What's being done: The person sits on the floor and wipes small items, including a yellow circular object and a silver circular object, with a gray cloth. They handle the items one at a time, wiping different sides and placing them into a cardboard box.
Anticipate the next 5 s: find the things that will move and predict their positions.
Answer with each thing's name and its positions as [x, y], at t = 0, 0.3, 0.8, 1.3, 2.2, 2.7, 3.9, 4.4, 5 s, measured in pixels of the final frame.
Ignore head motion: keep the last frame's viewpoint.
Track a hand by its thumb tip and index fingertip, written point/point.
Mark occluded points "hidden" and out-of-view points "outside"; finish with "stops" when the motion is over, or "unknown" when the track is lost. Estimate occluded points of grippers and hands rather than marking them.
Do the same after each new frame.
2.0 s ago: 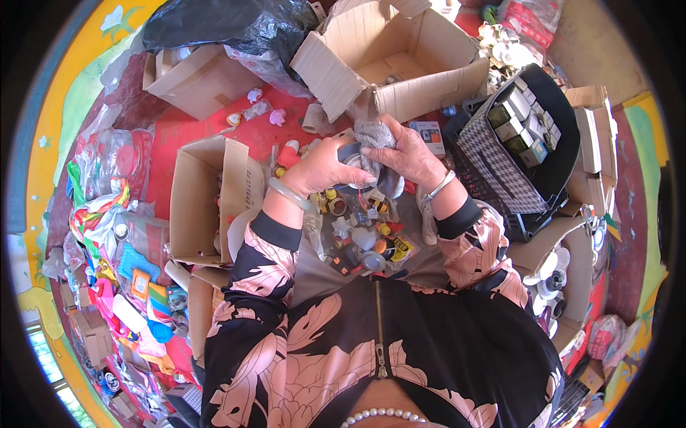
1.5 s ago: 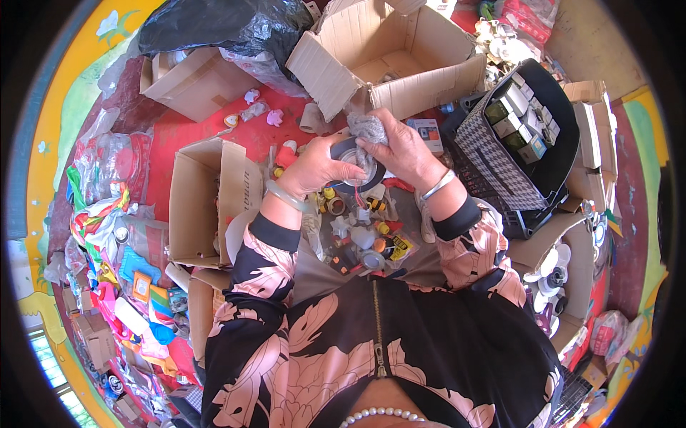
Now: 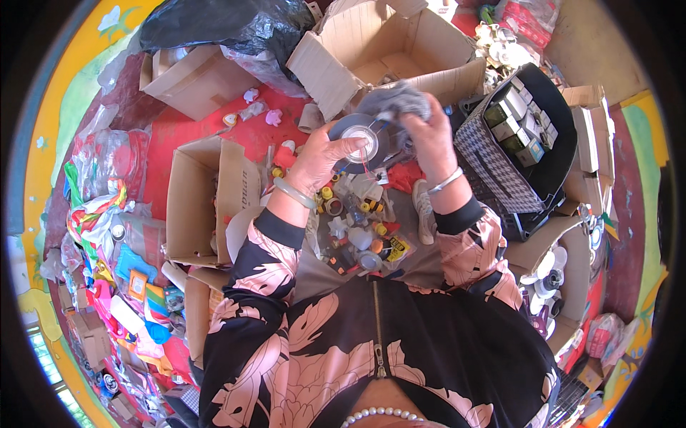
round silver light fixture with wired white driver: [358, 143] [348, 137] [358, 140] [349, 124] [368, 160] [382, 120] [382, 172] [380, 153] [381, 153]
gray cloth: [394, 108] [396, 122] [392, 112] [390, 122] [383, 129] [414, 120] [375, 134] [413, 115] [391, 126]
left hand: [364, 141]/[366, 128] [350, 131]/[354, 117] [357, 129]/[363, 118] [342, 117]/[352, 107] [378, 164]/[378, 147] [349, 117]/[365, 115] [383, 172]/[380, 147] [377, 154]/[379, 135] [376, 148]/[384, 133]
right hand: [405, 112]/[409, 97] [392, 129]/[392, 107] [374, 118]/[389, 106] [370, 127]/[383, 115] [392, 143]/[386, 120] [404, 117]/[405, 105] [381, 149]/[380, 125] [434, 104]/[425, 99] [381, 126]/[386, 123]

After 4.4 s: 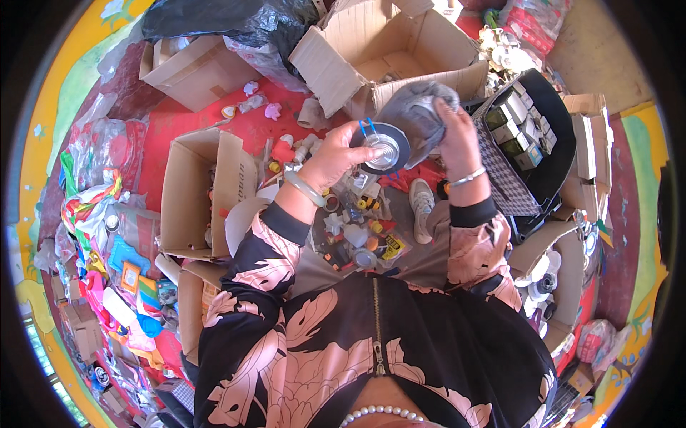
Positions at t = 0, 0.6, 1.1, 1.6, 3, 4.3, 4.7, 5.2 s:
round silver light fixture with wired white driver: [381, 150] [382, 150] [373, 123] [387, 138] [349, 118] [363, 116] [366, 122] [379, 126]
gray cloth: [416, 113] [394, 123] [390, 124] [413, 113] [447, 107] [385, 122] [417, 112] [411, 108]
left hand: [378, 151]/[381, 132] [378, 144]/[386, 131] [346, 109]/[368, 105] [359, 120]/[375, 115] [306, 95]/[357, 92] [338, 103]/[372, 98] [355, 112]/[359, 102] [357, 110]/[361, 107]
right hand: [437, 104]/[428, 98] [384, 123]/[388, 121] [389, 128]/[389, 99] [417, 100]/[406, 103] [487, 102]/[470, 78] [387, 109]/[394, 93] [443, 89]/[431, 88] [404, 108]/[402, 99]

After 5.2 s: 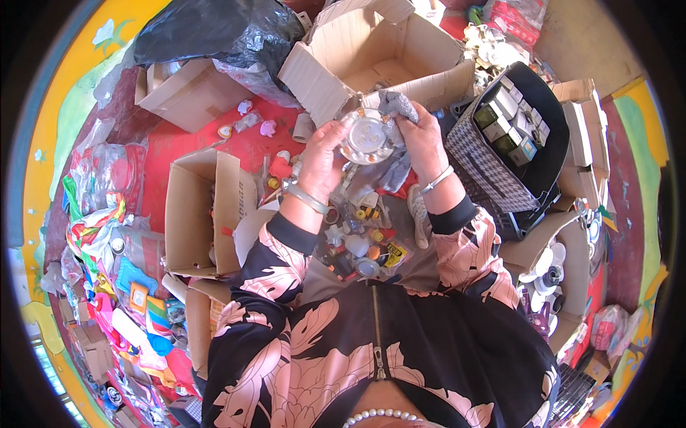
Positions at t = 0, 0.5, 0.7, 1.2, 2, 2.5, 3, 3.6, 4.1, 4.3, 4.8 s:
round silver light fixture with wired white driver: [367, 136] [359, 152] [356, 158] [320, 160] [301, 193] [255, 237] [239, 240] [201, 253] [303, 276] [304, 254] [291, 300]
gray cloth: [398, 116] [404, 127] [408, 124] [432, 101] [364, 211] [369, 186] [357, 262] [361, 270] [358, 232] [370, 260] [371, 170]
left hand: [344, 123]/[348, 120] [353, 130]/[360, 128] [358, 141]/[364, 138] [305, 138]/[327, 128] [280, 168]/[304, 153] [232, 221]/[270, 183] [216, 224]/[243, 190] [181, 248]/[202, 206] [272, 252]/[305, 234] [283, 233]/[310, 216] [257, 285]/[296, 240]
right hand: [390, 116]/[388, 107] [406, 108]/[401, 100] [412, 110]/[408, 101] [463, 93]/[438, 87] [339, 206]/[321, 201] [394, 141]/[357, 148] [342, 271]/[322, 260] [357, 248]/[327, 246] [361, 205]/[335, 210] [358, 253]/[340, 244] [394, 140]/[369, 142]

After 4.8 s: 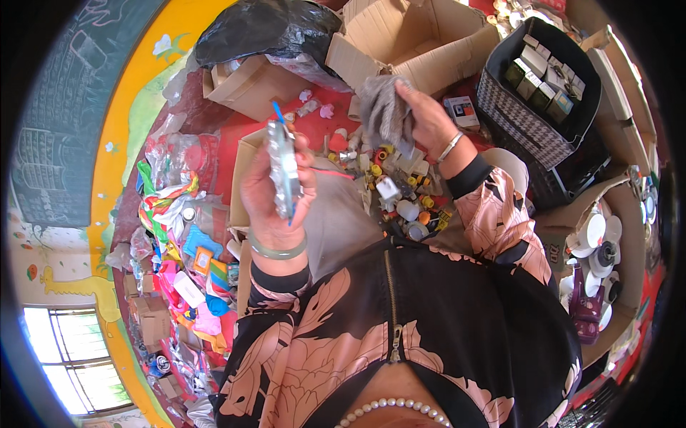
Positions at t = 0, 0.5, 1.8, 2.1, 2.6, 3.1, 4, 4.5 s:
round silver light fixture with wired white driver: [283, 169] [248, 132] [339, 214] [366, 218] [363, 205] [360, 206] [363, 200] [365, 203]
gray cloth: [385, 111] [385, 160] [400, 163] [399, 178] [404, 140] [392, 141] [401, 140] [382, 169]
left hand: [258, 150]/[287, 124] [220, 120]/[237, 96] [328, 163]/[347, 176] [374, 171]/[377, 175] [349, 160]/[360, 171] [353, 168]/[362, 169] [362, 167]/[360, 151] [365, 172]/[366, 149]
right hand: [398, 84]/[380, 89] [415, 113]/[365, 117] [378, 124]/[376, 150] [368, 150]/[383, 155] [402, 104]/[387, 115] [392, 138]/[374, 122] [399, 110]/[388, 117] [369, 159]/[362, 147]

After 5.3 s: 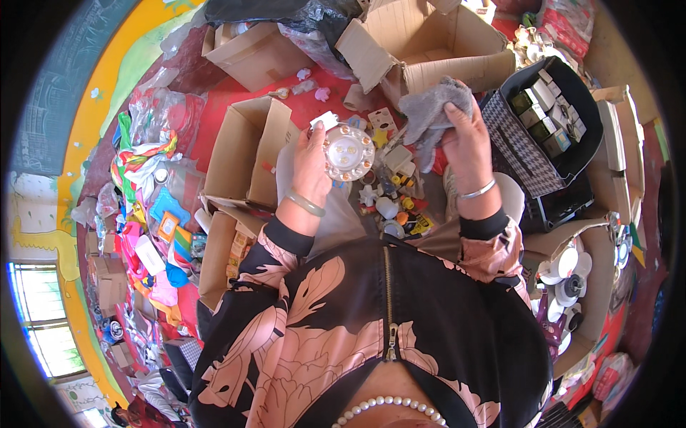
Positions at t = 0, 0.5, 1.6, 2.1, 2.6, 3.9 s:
round silver light fixture with wired white driver: [346, 152] [347, 140] [397, 140] [375, 125] [346, 127] [394, 164]
gray cloth: [433, 116] [358, 153] [412, 140] [399, 129] [417, 125] [419, 117]
left hand: [320, 124]/[324, 124] [334, 126]/[336, 121] [309, 125]/[318, 107] [386, 157]/[364, 115] [342, 138]/[350, 123] [392, 184]/[396, 148]
right hand: [452, 106]/[451, 85] [371, 164]/[359, 139] [423, 115]/[409, 106] [409, 124]/[398, 105] [447, 109]/[435, 92] [433, 107]/[427, 104]

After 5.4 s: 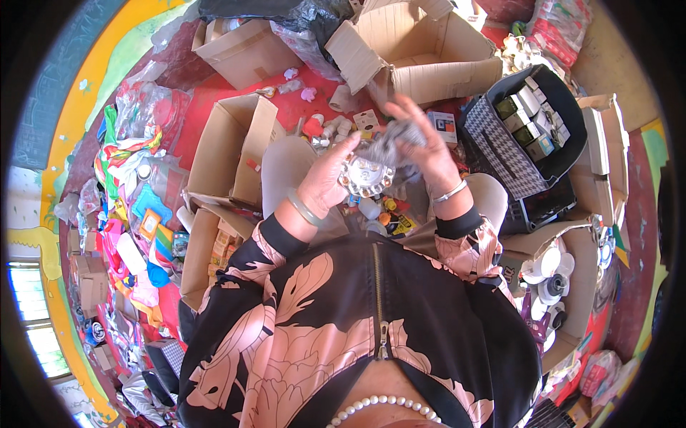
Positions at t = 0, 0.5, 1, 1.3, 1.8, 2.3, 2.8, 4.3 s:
round silver light fixture with wired white driver: [367, 171] [362, 152] [350, 147] [361, 157] [340, 136] [373, 150] [366, 155] [344, 167]
gray cloth: [392, 144] [376, 144] [351, 171] [368, 148] [393, 144] [406, 136] [372, 143] [350, 161]
left hand: [347, 133]/[369, 136] [336, 131]/[358, 124] [332, 130]/[354, 120] [343, 139]/[363, 126] [312, 124]/[334, 109] [359, 140]/[371, 127] [375, 162]/[379, 145] [335, 141]/[348, 138]
right hand: [401, 140]/[403, 97] [369, 143]/[383, 115] [358, 173]/[358, 133] [368, 147]/[381, 115] [408, 125]/[393, 109] [393, 132]/[396, 123] [371, 145]/[374, 121] [359, 179]/[361, 139]

